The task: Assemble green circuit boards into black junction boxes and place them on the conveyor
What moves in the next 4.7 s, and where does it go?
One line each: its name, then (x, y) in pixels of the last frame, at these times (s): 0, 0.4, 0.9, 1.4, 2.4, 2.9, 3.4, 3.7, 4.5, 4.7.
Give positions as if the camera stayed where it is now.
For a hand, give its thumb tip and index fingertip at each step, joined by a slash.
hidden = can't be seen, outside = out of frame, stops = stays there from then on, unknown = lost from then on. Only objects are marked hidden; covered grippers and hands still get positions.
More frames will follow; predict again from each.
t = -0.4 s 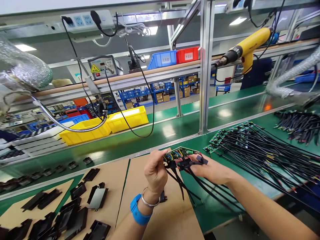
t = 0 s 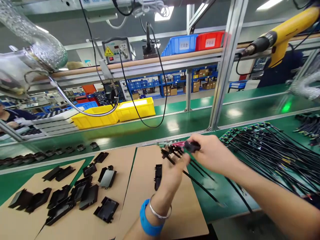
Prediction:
green circuit board with cables: hidden (169, 159) (181, 185) (184, 198) (163, 173) (163, 178) (162, 181) stops
green circuit board with cables: hidden (173, 172) (181, 191) (179, 187) (174, 180) stops
green circuit board with cables: hidden (178, 186) (182, 200) (181, 204) (179, 192) stops
green circuit board with cables: hidden (183, 202) (185, 213) (185, 214) (181, 205) stops
left hand: (188, 155)/(178, 141) (171, 206)/(174, 188) (174, 205)/(176, 199) (173, 207)/(176, 195) (157, 164)/(157, 165) (153, 172)/(158, 162) (153, 173)/(158, 164) (152, 174)/(155, 164) (150, 170)/(154, 169) (149, 174)/(153, 174)
right hand: (190, 149)/(190, 151) (193, 177)/(198, 178) (176, 178)/(173, 174) (186, 203)/(181, 190) (165, 160)/(165, 163) (163, 167)/(160, 167) stops

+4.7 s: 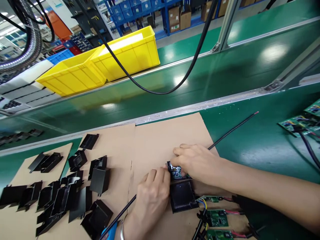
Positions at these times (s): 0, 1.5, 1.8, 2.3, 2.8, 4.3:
green circuit board with cables: (175, 171) (175, 174) (168, 175) (171, 173) (189, 173) (187, 180)
black plastic junction box: (177, 171) (181, 172) (180, 172) (179, 172) (186, 172) (186, 178)
left hand: (159, 178)/(166, 175) (176, 185)/(186, 183) (175, 186)/(188, 179) (170, 189)/(186, 179) (172, 187)/(187, 177) (167, 183)/(179, 173)
right hand: (179, 165)/(179, 169) (197, 182)/(187, 155) (199, 166)/(197, 170) (197, 162)/(202, 172) (197, 167)/(197, 168) (203, 167)/(195, 166)

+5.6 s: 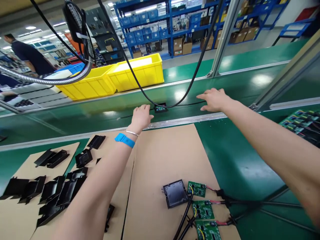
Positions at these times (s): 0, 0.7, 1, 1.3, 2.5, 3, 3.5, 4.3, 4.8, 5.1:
green circuit board with cables: (161, 108) (119, 121) stops
green circuit board with cables: (197, 189) (177, 169) (175, 174) (173, 185) (173, 185) (173, 185) (173, 183) (175, 184) (179, 185) (179, 183)
black plastic junction box: (161, 108) (119, 121) stops
black plastic junction box: (175, 193) (175, 193) (175, 193) (173, 186) (173, 184) (174, 184) (173, 184) (174, 184) (178, 184) (178, 182)
left hand: (153, 114)/(153, 109) (176, 176)/(176, 166) (168, 182)/(172, 178) (166, 199)/(169, 175) (167, 187)/(162, 198) (156, 191)/(162, 180) (159, 186)/(163, 186) (161, 191)/(167, 183) (170, 196)/(179, 188) (166, 196)/(179, 187)
right hand: (201, 107)/(198, 99) (189, 167)/(182, 162) (181, 183)/(171, 178) (181, 185)/(177, 185) (177, 180)/(174, 184) (176, 178)/(176, 184) (170, 184)/(169, 176) (180, 192)/(179, 176) (182, 195)/(179, 180) (196, 182)/(192, 179)

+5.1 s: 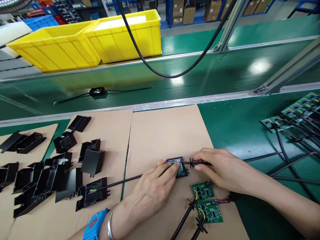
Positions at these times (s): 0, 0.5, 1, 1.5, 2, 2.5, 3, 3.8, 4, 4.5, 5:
green circuit board with cables: (178, 167) (172, 164) (183, 168) (175, 165) (179, 166) (178, 162) (168, 159) (177, 171) (178, 167) (118, 84) (118, 84)
black plastic junction box: (178, 167) (174, 166) (182, 169) (176, 165) (179, 167) (178, 163) (168, 159) (177, 171) (178, 167) (118, 84) (118, 84)
black plastic junction box: (93, 193) (93, 193) (93, 193) (93, 193) (93, 193) (93, 193) (93, 193) (93, 193) (93, 193) (93, 193) (109, 185)
left hand: (165, 181)/(179, 172) (164, 182)/(178, 173) (169, 180)/(179, 173) (167, 183)/(176, 177) (171, 183)/(179, 177) (169, 177)/(177, 170) (167, 179)/(178, 167) (144, 179)/(149, 166) (135, 170)/(138, 173) (128, 112)/(128, 103) (114, 189)/(120, 175)
right hand: (198, 167)/(193, 164) (191, 162)/(196, 171) (192, 167)/(193, 171) (191, 166)/(197, 174) (194, 168)/(195, 172) (183, 173)/(178, 160) (184, 179)/(177, 157) (209, 163)/(201, 153) (217, 147)/(211, 148) (203, 95)/(198, 89) (199, 187)/(183, 182)

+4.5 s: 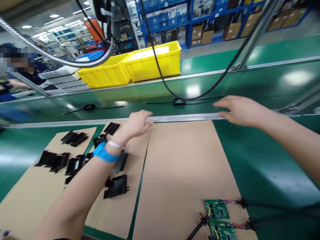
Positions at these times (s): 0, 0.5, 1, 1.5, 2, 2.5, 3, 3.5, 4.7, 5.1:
green circuit board with cables: (217, 209) (217, 209) (217, 209) (217, 209) (217, 209) (217, 209) (213, 214) (189, 183) stops
black plastic junction box: (116, 186) (129, 182) (129, 182) (163, 159) (177, 152) (182, 159) (188, 164) (185, 162) stops
black plastic junction box: (121, 162) (121, 162) (134, 163) (195, 170) (191, 184) (192, 183) (193, 185) (192, 189) (188, 183) (187, 182)
left hand: (151, 123)/(152, 115) (133, 186)/(139, 175) (128, 191)/(126, 170) (160, 156)/(167, 153) (171, 143)/(187, 152) (174, 149)/(187, 155) (195, 184)/(194, 170) (189, 184)/(187, 192) (181, 189)/(183, 172) (180, 189)/(183, 172)
right hand: (219, 112)/(214, 106) (211, 201)/(196, 192) (145, 162)/(144, 153) (197, 162)/(194, 162) (198, 174)/(198, 173) (206, 154)/(197, 156) (227, 208)/(228, 214) (205, 182)/(208, 189) (197, 182)/(193, 183) (197, 180)/(193, 183)

